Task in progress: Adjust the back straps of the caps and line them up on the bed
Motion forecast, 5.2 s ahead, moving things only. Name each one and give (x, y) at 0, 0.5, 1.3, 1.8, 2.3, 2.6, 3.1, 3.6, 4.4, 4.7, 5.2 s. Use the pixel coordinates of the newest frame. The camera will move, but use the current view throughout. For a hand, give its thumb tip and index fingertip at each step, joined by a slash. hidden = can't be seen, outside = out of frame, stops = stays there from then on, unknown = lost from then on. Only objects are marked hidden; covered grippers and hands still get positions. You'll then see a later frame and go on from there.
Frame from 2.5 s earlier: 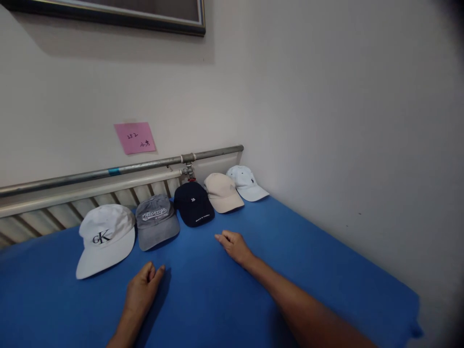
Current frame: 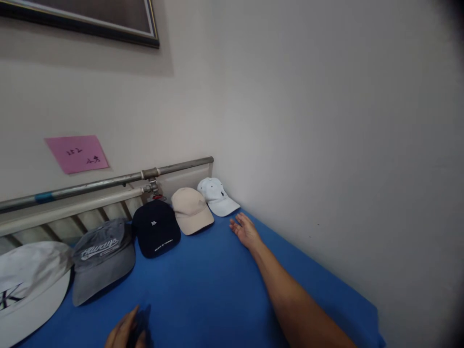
white cap with small dark logo: (216, 196) (216, 197) (208, 207) (101, 329) outside outside outside outside outside outside outside
right hand: (237, 213)/(238, 211) (233, 204)/(230, 205) (230, 231)/(236, 234) (191, 283)/(192, 277) (167, 292)/(164, 270) outside (172, 324)/(159, 331) outside outside (172, 343)/outside (165, 343)/outside

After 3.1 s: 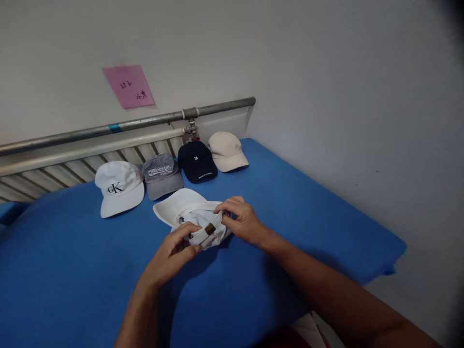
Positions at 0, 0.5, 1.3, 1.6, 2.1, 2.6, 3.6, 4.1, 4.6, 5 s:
white cap with small dark logo: (196, 217) (194, 215) (196, 214) (196, 218) (194, 220) (201, 228) outside outside outside outside
left hand: (201, 245)/(206, 235) (203, 238)/(207, 225) (211, 244)/(216, 231) (208, 239)/(212, 230) (204, 238)/(208, 233) (161, 224)/(171, 208) outside outside (94, 247)/(92, 245) (106, 204)/(112, 203)
right hand: (222, 214)/(215, 215) (211, 228)/(206, 227) (219, 233)/(214, 236) (225, 221)/(215, 224) (218, 223)/(213, 226) (231, 204)/(228, 205) unknown

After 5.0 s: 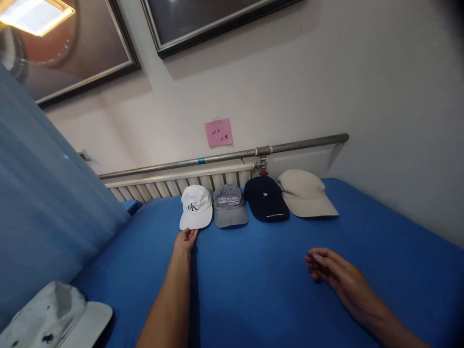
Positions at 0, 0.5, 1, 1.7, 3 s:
white CK logo cap: (196, 206) (236, 230) (279, 288) (283, 281) (281, 289)
left hand: (185, 221)/(188, 220) (223, 258)/(217, 250) (242, 259)/(248, 247) (264, 282)/(269, 275) (272, 308)/(278, 298)
right hand: (312, 252)/(310, 254) (298, 295)/(285, 253) (311, 276)/(310, 273) (302, 316)/(290, 309) (298, 284)/(291, 287)

